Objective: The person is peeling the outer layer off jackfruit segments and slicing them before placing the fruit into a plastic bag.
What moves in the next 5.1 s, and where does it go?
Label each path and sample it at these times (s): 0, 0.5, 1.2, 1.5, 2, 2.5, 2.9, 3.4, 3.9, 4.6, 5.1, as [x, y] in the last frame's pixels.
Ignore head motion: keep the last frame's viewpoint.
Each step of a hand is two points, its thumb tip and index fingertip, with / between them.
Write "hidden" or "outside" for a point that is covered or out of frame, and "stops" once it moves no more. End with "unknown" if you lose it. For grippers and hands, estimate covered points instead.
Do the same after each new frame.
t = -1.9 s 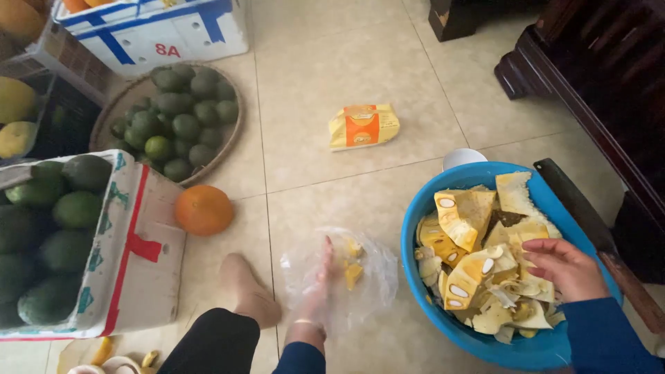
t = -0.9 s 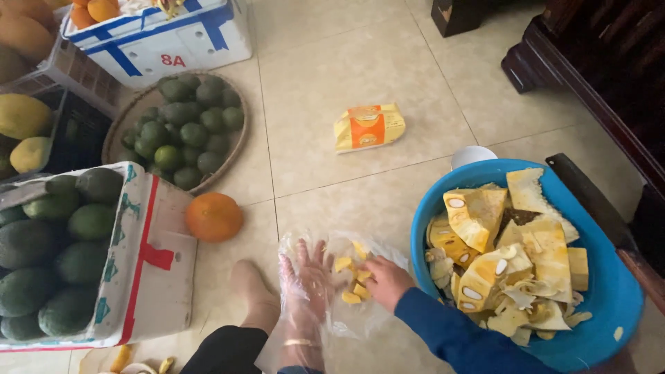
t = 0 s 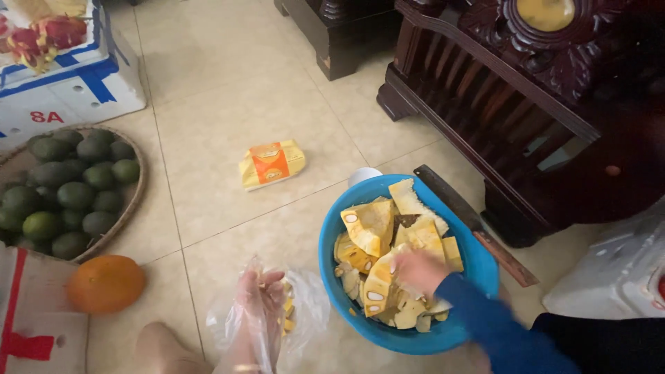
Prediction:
large jackfruit rind slab: [424, 239] [424, 239] [424, 239] [424, 239] [426, 246] [441, 246] [498, 213] [446, 248] [427, 251] stops
small jackfruit segment: hidden hidden hidden hidden hidden hidden hidden hidden hidden [447, 277] [399, 283]
left hand: [251, 268]/[266, 268] [270, 265]/[281, 270] [291, 262]/[291, 258] [287, 265]/[286, 264] [280, 271]/[279, 270] [294, 267]/[292, 264] [324, 258]/[306, 250] [318, 278]/[310, 272] [315, 282]/[310, 274] [340, 279]/[333, 268] [367, 285]/[398, 263]
right hand: [391, 279]/[390, 274] [390, 270]/[396, 253] [451, 288]/[462, 291] [464, 236]/[461, 239] [423, 245]/[419, 219] [443, 259]/[444, 230] [488, 223]/[510, 197] [448, 243]/[451, 250] [406, 329]/[393, 316] [456, 294]/[458, 276] [414, 314]/[409, 288]

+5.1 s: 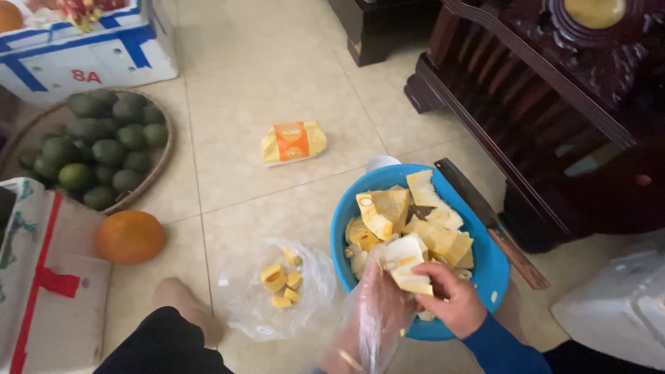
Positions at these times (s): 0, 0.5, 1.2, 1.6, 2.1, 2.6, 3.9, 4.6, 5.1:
left hand: [375, 260]/[407, 244] [347, 248]/[384, 229] [384, 245]/[393, 225] [389, 243]/[387, 232] [389, 246]/[393, 230] [390, 241]/[401, 232] [394, 244]/[385, 238] [378, 241]/[395, 227] [380, 238]/[396, 230]
right hand: [417, 297]/[414, 271] [418, 284]/[420, 271] [429, 266]/[423, 253] [428, 258]/[424, 256] [426, 265]/[414, 249] [443, 254]/[439, 250] [421, 261]/[419, 265] [451, 252]/[446, 249] [421, 275]/[421, 276]

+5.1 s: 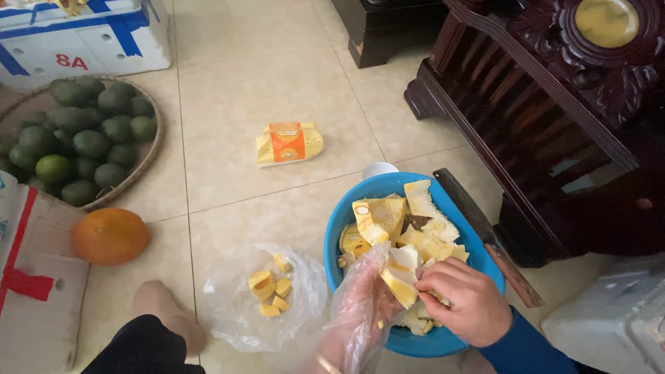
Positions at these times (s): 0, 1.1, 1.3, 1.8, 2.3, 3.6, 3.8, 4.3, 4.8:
small jackfruit segment: [401, 276] [405, 288] [405, 280] [405, 273] [404, 271] [392, 259] [393, 264] [399, 278] [433, 260]
left hand: [380, 251]/[396, 241] [397, 257]/[400, 247] [386, 256]/[398, 243] [384, 254]/[380, 232] [380, 250]/[383, 238] [393, 261]/[375, 240] [382, 254]/[367, 235] [374, 247]/[361, 234] [385, 271]/[385, 259]
right hand: [420, 290]/[420, 291] [414, 288]/[415, 280] [433, 269]/[441, 276] [450, 266]/[449, 264] [455, 243]/[449, 255] [409, 272]/[408, 257] [401, 283]/[403, 258] [411, 279]/[406, 265] [445, 267]/[444, 236]

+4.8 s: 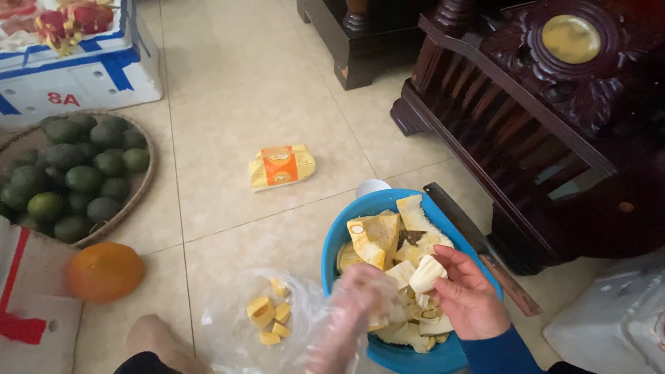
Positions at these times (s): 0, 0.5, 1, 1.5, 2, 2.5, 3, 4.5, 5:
small jackfruit segment: [427, 274] [405, 277] [406, 302] [410, 308] [405, 312] [399, 311] [402, 286] [412, 294] [409, 294]
left hand: [380, 290]/[379, 277] [404, 289]/[399, 274] [396, 293]/[404, 287] [402, 297]/[405, 293] [396, 301]/[402, 297] [385, 297]/[397, 296] [386, 286]/[396, 271] [423, 308]/[421, 291] [419, 304]/[411, 286]
right hand: [439, 280]/[437, 249] [415, 294]/[419, 265] [431, 298]/[424, 289] [430, 303]/[427, 301] [426, 310]/[416, 299] [435, 290]/[438, 288] [416, 302]/[411, 273] [419, 284]/[420, 290] [423, 283]/[422, 293]

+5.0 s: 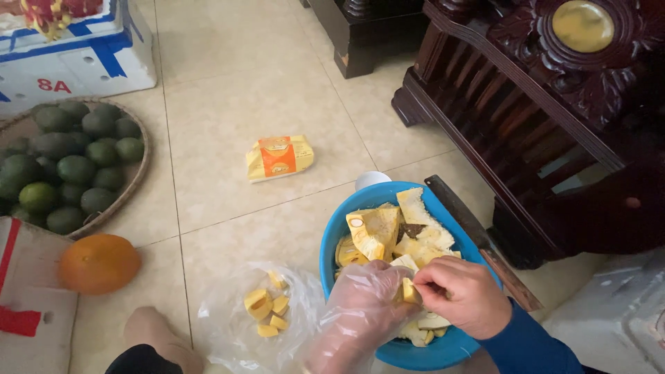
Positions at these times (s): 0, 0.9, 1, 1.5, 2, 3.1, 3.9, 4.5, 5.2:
small jackfruit segment: [409, 291] [399, 278] [400, 279] [404, 291] [402, 296] [381, 281] [369, 271] [394, 257] [362, 276]
left hand: [419, 302]/[411, 283] [412, 295]/[409, 270] [413, 296]/[409, 273] [414, 307]/[415, 286] [410, 311]/[417, 289] [361, 271]/[372, 271] [310, 326]/[331, 291] [320, 275]/[346, 283] [349, 285]/[359, 269]
right hand: [423, 280]/[423, 290] [436, 272]/[430, 263] [420, 287]/[421, 268] [421, 290]/[431, 294] [426, 283]/[426, 291] [377, 298]/[367, 263] [369, 275]/[362, 261] [401, 250]/[392, 242] [376, 278]/[364, 262]

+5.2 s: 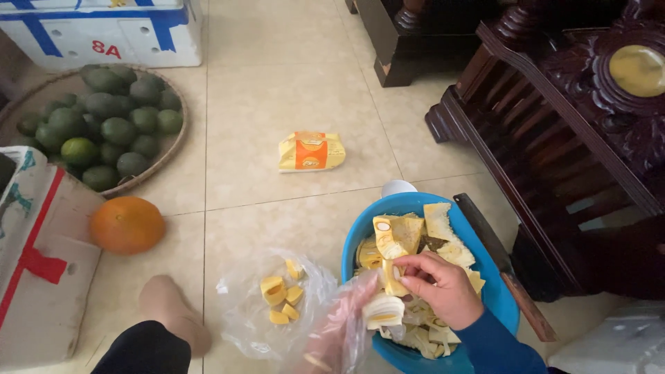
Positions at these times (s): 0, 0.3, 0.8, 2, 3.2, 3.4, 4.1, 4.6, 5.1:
small jackfruit segment: [394, 276] [399, 281] [402, 279] [406, 278] [410, 279] [404, 276] [401, 273] [408, 276] [415, 279]
left hand: [387, 281]/[390, 269] [405, 289]/[419, 279] [409, 296]/[420, 265] [423, 284]/[427, 260] [428, 283]/[431, 268] [418, 284]/[421, 267] [411, 279]/[419, 269] [410, 283]/[409, 269] [425, 287]/[429, 289]
right hand: [405, 281]/[395, 264] [406, 278]/[401, 267] [408, 278]/[408, 269] [410, 278]/[415, 273] [420, 283]/[413, 269] [421, 284]/[416, 265] [419, 280]/[425, 270] [423, 282]/[422, 280] [427, 281]/[432, 291]

